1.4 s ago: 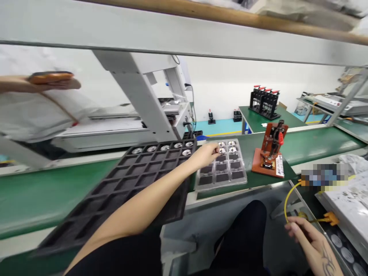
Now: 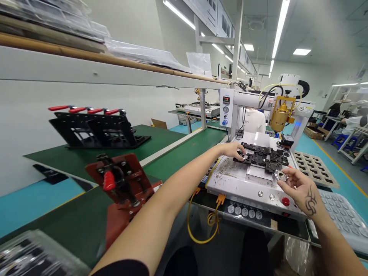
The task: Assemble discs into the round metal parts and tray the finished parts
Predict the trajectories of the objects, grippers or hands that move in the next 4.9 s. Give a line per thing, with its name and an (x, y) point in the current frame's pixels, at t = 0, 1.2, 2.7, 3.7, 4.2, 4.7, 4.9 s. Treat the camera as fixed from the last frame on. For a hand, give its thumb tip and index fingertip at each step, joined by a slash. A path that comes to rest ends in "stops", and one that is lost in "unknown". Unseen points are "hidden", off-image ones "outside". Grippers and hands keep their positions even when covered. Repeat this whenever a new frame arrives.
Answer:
round metal watch case: (242, 153) (222, 168) (252, 234) (241, 225) (234, 228) (232, 231) (232, 232)
round metal watch case: (281, 176) (244, 156) (248, 143) stops
small silver disc: hidden hidden (276, 222) (260, 225) (249, 228) (247, 233) (246, 233)
left hand: (243, 161)/(244, 156) (223, 175)/(224, 164) (251, 247)/(256, 235) (244, 234)/(242, 218) (231, 227)/(238, 217) (228, 228)/(236, 219) (227, 230)/(236, 220)
right hand: (277, 180)/(280, 173) (242, 156)/(244, 156) (264, 232)/(258, 228) (260, 222)/(261, 224) (249, 223)/(253, 232) (249, 228)/(254, 237) (248, 228)/(251, 238)

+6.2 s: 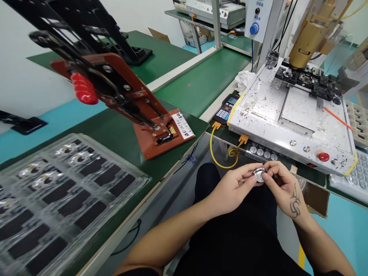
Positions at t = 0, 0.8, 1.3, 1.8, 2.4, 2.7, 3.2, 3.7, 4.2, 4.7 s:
round metal watch case: (259, 176) (248, 164) (242, 165) (242, 166) (232, 168) (225, 149) (177, 129) (173, 125) (165, 133) (162, 138)
round metal watch case: hidden hidden hidden hidden hidden hidden (142, 141) (149, 135) (95, 147) outside
small silver disc: (260, 176) (247, 165) (240, 167) (241, 168) (226, 175) (207, 165) (145, 138) (153, 128) (150, 136) (116, 146)
red toggle press lever: (85, 89) (85, 89) (85, 89) (85, 89) (85, 89) (58, 46) outside (52, 3) stops
left hand: (261, 178)/(266, 165) (250, 169)/(249, 165) (244, 171)/(242, 171) (244, 171)/(242, 171) (229, 165)/(230, 163) (100, 83)/(107, 111) outside (165, 141)/(163, 137) (119, 151)/(120, 143) (24, 175)/(34, 154)
right hand: (264, 174)/(266, 180) (251, 165)/(252, 165) (244, 169)/(245, 168) (244, 169)/(245, 169) (237, 174)/(226, 159) (226, 158)/(222, 144) (177, 138)/(179, 128) (176, 133)/(175, 126) (164, 137)/(163, 131) (114, 56)/(144, 81)

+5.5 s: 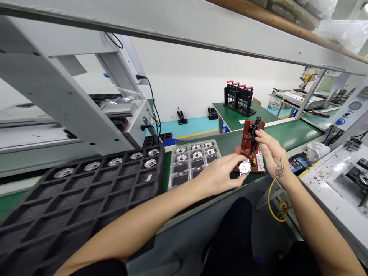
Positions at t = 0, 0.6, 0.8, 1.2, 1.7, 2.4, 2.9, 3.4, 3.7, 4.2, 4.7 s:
round metal watch case: hidden hidden hidden hidden hidden hidden hidden outside outside (363, 169) outside
round metal watch case: (245, 167) (241, 180) (162, 153) (128, 168) (132, 167) (132, 167) (132, 167) hidden hidden hidden hidden
round metal watch case: (210, 152) (210, 152) (210, 152) (210, 152) (210, 152) (213, 151) (288, 182) (343, 210) outside outside (367, 177)
left hand: (242, 175)/(247, 163) (240, 181)/(238, 175) (167, 156)/(168, 156) (138, 166)/(135, 163) (201, 150)/(200, 150) (217, 148)/(214, 146) (283, 180)/(287, 184) (347, 214)/(344, 216) outside (362, 182)/(362, 176) outside
right hand: (264, 147)/(255, 142) (248, 187)/(247, 182) (256, 202)/(255, 197) (261, 208)/(260, 205) (267, 215)/(265, 214) (291, 235)/(285, 230) (307, 208)/(298, 195) (335, 216)/(338, 202) outside outside (365, 181)/outside

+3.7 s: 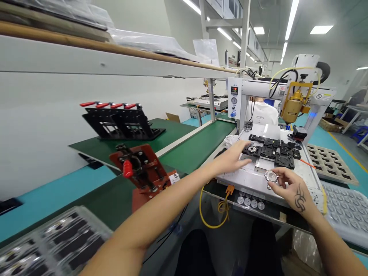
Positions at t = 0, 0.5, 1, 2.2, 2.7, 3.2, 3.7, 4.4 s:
round metal watch case: (252, 149) (250, 144) (241, 134) (235, 195) (256, 218) (255, 222) (259, 214) (243, 214)
round metal watch case: (271, 176) (293, 173) (255, 147) (257, 135) stops
small silver disc: hidden hidden hidden hidden hidden (263, 214) (281, 219) (259, 219)
left hand: (251, 160)/(255, 145) (252, 153)/(253, 148) (247, 141)/(247, 133) (236, 203)/(235, 190) (256, 228)/(260, 217) (254, 234)/(258, 222) (259, 223)/(262, 212) (241, 213)/(245, 206)
right hand: (268, 181)/(270, 173) (291, 179)/(293, 168) (253, 151)/(256, 147) (317, 197)/(327, 203) (270, 211)/(263, 208) (265, 223)/(260, 221) (284, 220)/(281, 216) (260, 215)/(263, 222)

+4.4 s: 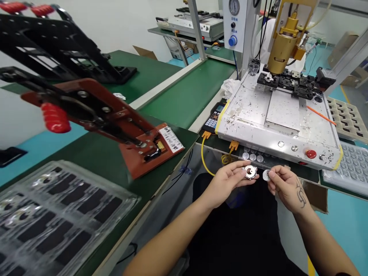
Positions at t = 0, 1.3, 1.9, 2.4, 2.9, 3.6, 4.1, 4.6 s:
round metal watch case: (250, 172) (250, 182) (250, 183) (244, 178) (236, 175) (225, 180) (200, 169) (164, 151)
small silver disc: (266, 175) (248, 184) (248, 185) (242, 180) (233, 178) (218, 185) (163, 199) (151, 157)
left hand: (249, 171)/(251, 163) (250, 182)/(255, 171) (252, 186)/(256, 172) (246, 184)/(247, 161) (239, 178)/(240, 173) (231, 178)/(233, 177) (98, 123)/(85, 150) outside
right hand: (269, 172)/(269, 177) (256, 179)/(258, 185) (255, 179)/(258, 186) (250, 179)/(247, 177) (241, 175)/(241, 172) (234, 185)/(223, 172) (218, 166)/(212, 149) (177, 152)/(179, 140)

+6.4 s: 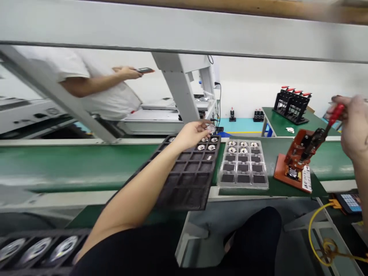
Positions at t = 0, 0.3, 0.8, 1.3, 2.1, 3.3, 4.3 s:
round metal watch case: (210, 128) (184, 141) (188, 144) (192, 147) hidden hidden hidden
round metal watch case: (243, 150) (243, 150) (243, 150) (245, 148) outside outside outside
red toggle press lever: (336, 113) (319, 148) stops
left hand: (213, 131)/(212, 125) (190, 140)/(188, 140) (212, 145)/(211, 142) (250, 149)/(247, 148) outside outside outside
right hand: (350, 107)/(327, 106) (325, 158)/(312, 154) unknown

